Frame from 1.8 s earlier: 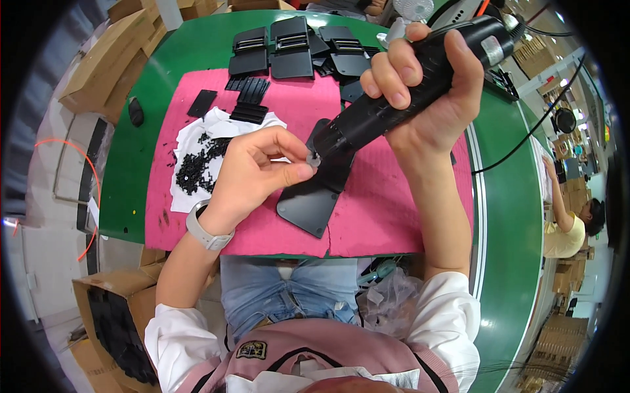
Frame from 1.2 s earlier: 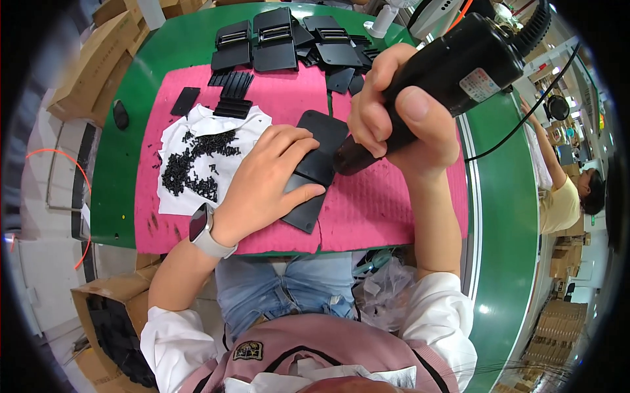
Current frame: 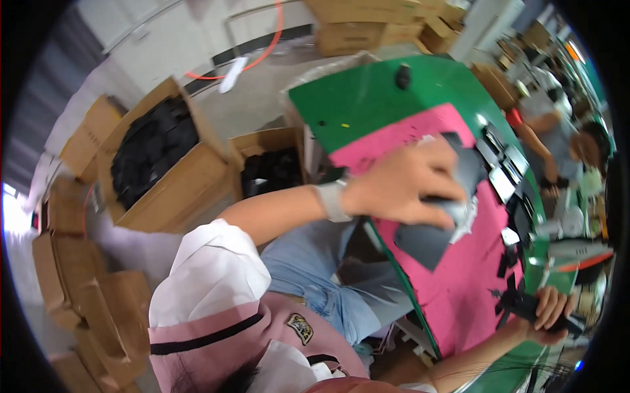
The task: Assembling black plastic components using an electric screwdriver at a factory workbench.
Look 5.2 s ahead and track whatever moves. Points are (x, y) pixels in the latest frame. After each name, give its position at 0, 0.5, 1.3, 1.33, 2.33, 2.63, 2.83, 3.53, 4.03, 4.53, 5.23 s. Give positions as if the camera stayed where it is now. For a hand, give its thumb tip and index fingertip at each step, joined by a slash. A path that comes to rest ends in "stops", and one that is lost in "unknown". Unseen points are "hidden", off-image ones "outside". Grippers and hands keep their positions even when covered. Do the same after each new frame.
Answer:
black electric screwdriver: (537, 309) (533, 295) (521, 284) (520, 284) (525, 294) (525, 294) (525, 294) (519, 293) (523, 287) (558, 301) (546, 300)
black hinged plastic stand: hidden hidden (513, 168) (513, 167) (485, 248) (478, 247) stops
small black cover plate: hidden hidden hidden hidden (500, 253) (483, 254) (482, 255) (479, 251) stops
left hand: (433, 218)/(446, 192) (142, 138)/(139, 134) (504, 187)/(504, 158) (502, 187)/(505, 159) (466, 258)/(484, 227) (464, 248)/(482, 231) (464, 248)/(478, 230) (429, 172)/(429, 164) (448, 161)/(446, 157) (488, 247)/(483, 248) (468, 271)/(471, 263)
right hand: (564, 330)/(567, 311) (555, 314)/(553, 287) (525, 266)/(535, 273) (521, 267)/(533, 275) (496, 260)/(504, 254) (474, 256)/(485, 253) (475, 258)/(486, 255) (530, 276)/(543, 288) (534, 272)/(537, 282) (585, 311)/(592, 261) (565, 316)/(567, 277)

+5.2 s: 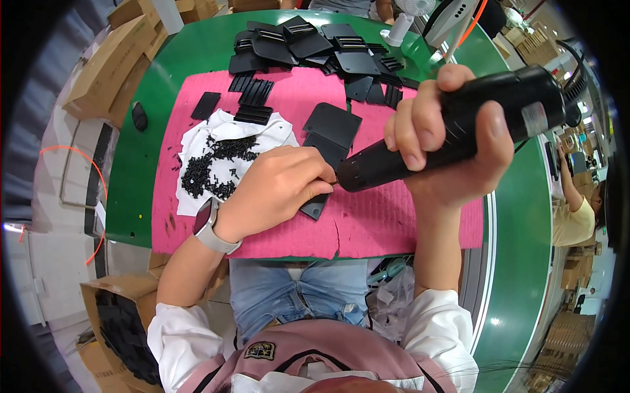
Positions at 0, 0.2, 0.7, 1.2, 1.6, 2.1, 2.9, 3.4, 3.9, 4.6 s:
black electric screwdriver: (448, 130) (438, 125) (450, 116) (433, 96) (426, 94) (456, 121) (437, 120) (378, 66) (350, 55) (355, 78)
left hand: (330, 188)/(324, 178) (328, 190)/(321, 180) (303, 148)/(293, 146) (306, 149)/(294, 148) (307, 150)/(294, 149) (305, 147)/(298, 143) (315, 170)/(305, 161) (304, 152)/(294, 136) (302, 147)/(288, 141) (306, 145)/(289, 146)
right hand: (512, 117)/(443, 66) (472, 88)/(415, 60) (469, 109)/(434, 70) (391, 88)/(376, 73) (373, 86)/(367, 77) (495, 100)/(454, 67) (494, 89)/(449, 63) (367, 42)/(344, 33) (304, 61)/(305, 58) (310, 75)/(315, 64)

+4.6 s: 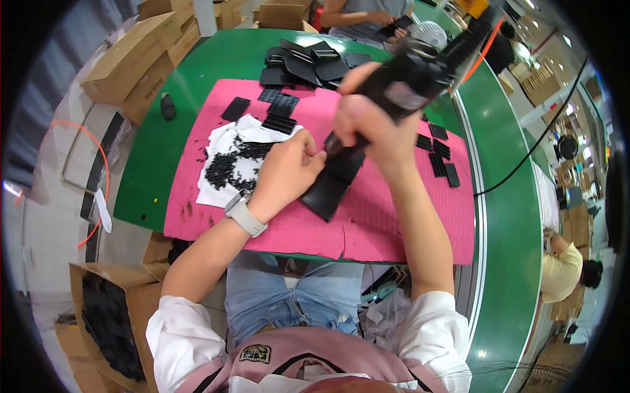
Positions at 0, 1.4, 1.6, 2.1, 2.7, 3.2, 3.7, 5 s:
black electric screwdriver: (386, 100) (457, 153) (451, 147) (438, 149) (440, 150) (440, 150) (440, 150) (434, 139)
black hinged plastic stand: hidden hidden (302, 64) (302, 64) (340, 157) stops
left hand: (323, 157)/(308, 156) (78, 232)/(74, 226) (177, 102)/(177, 95) (289, 53)/(278, 60) (328, 152)/(329, 136) (329, 163)/(324, 148) (328, 163)/(326, 147) (246, 141)/(246, 139)
right hand: (347, 95)/(350, 87) (465, 120)/(456, 120) (447, 118)/(446, 119) (422, 127)/(436, 111) (409, 126)/(415, 123) (358, 141)/(357, 139) (344, 148)/(345, 139) (440, 113)/(440, 111)

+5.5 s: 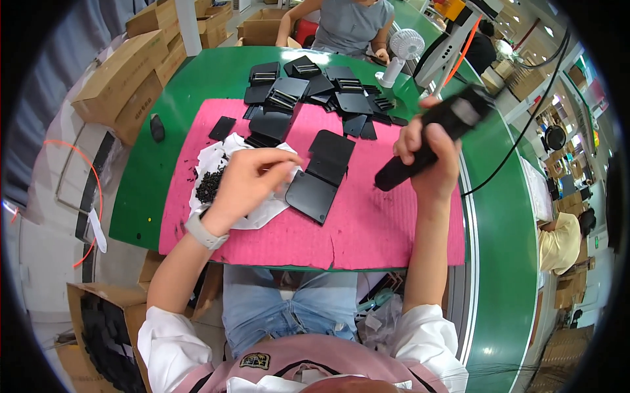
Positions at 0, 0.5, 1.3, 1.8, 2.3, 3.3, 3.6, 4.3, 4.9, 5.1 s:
black electric screwdriver: (433, 140) (436, 172) (425, 160) (413, 126) (392, 112) (414, 146) (408, 148) (378, 96) (359, 96) (348, 95)
left hand: (288, 166)/(298, 163) (329, 188)/(332, 181) (320, 199)/(326, 189) (296, 173)/(309, 165) (295, 173)/(311, 169) (318, 177)/(324, 168) (317, 180)/(324, 171) (308, 182)/(308, 162) (308, 186)/(308, 170) (309, 187)/(309, 172)
right hand: (432, 128)/(423, 102) (462, 179)/(447, 135) (446, 157)/(427, 123) (393, 114)/(390, 98) (356, 108)/(358, 107) (451, 128)/(429, 111) (445, 129)/(421, 112) (376, 74)/(368, 69) (337, 87)/(336, 78) (324, 93)/(326, 85)

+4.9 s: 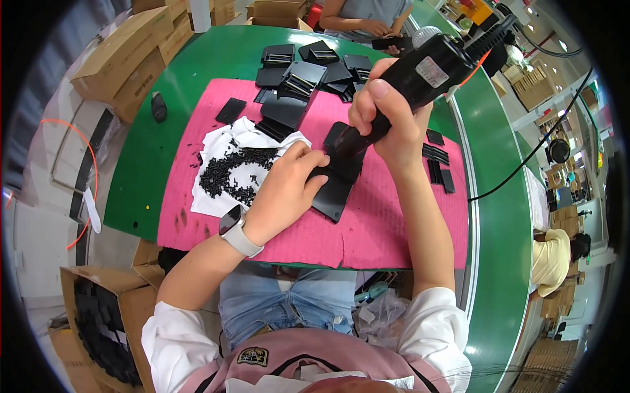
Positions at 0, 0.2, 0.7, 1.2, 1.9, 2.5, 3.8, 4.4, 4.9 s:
black electric screwdriver: (399, 96) (387, 93) (383, 95) (384, 103) (407, 140) (431, 150) stops
black hinged plastic stand: (294, 93) (294, 93) (294, 93) (294, 93) (294, 93) (294, 93) (294, 93) (293, 93) (305, 71)
small black cover plate: (343, 168) (343, 168) (343, 168) (345, 165) (349, 161) (360, 172) hidden hidden hidden
left hand: (322, 180)/(323, 163) (322, 181)/(324, 165) (320, 181)/(322, 166) (315, 178)/(318, 163) (318, 159)/(315, 145) (314, 150)/(311, 93) (99, 329)/(94, 333) (90, 194)/(86, 188) (251, 64)/(252, 63)
right hand: (373, 82)/(369, 71) (358, 87)/(358, 77) (346, 92)/(348, 89) (325, 103)/(340, 101) (394, 132)/(414, 127) (335, 196)/(338, 158) (330, 196)/(329, 193) (290, 104)/(322, 79) (302, 70)/(326, 57)

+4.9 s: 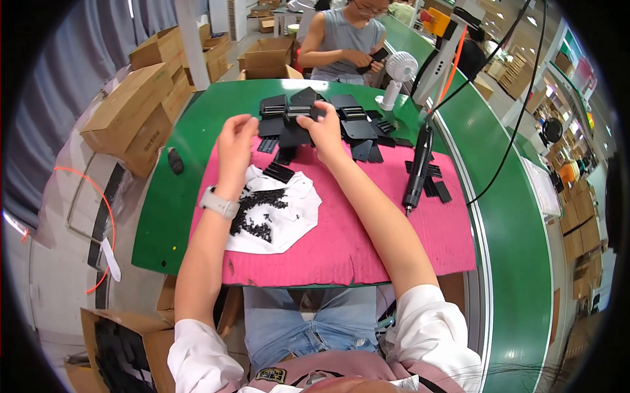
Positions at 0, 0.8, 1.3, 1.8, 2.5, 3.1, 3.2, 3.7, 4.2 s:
black electric screwdriver: (418, 169) (418, 169) (418, 169) (418, 169) (418, 169) (418, 169) (418, 169) (416, 166) (409, 152)
black hinged plastic stand: (298, 118) (308, 171) (302, 159) (303, 163) (337, 209) stops
small black cover plate: hidden (361, 149) (326, 145) (313, 162) (341, 206) stops
left hand: (251, 118)/(252, 117) (299, 171)/(300, 144) (304, 170)/(294, 147) (310, 173)/(299, 145) (274, 202)/(272, 186) (265, 203)/(260, 190) (266, 202)/(263, 191) (270, 187)/(263, 186) (266, 180)/(263, 180)
right hand: (295, 117)/(314, 102) (359, 154)/(368, 145) (340, 143)/(338, 129) (322, 164)/(324, 143) (351, 203)/(356, 195) (379, 175)/(383, 168) (388, 169)/(395, 162) (405, 163)/(425, 165) (407, 141)/(406, 140)

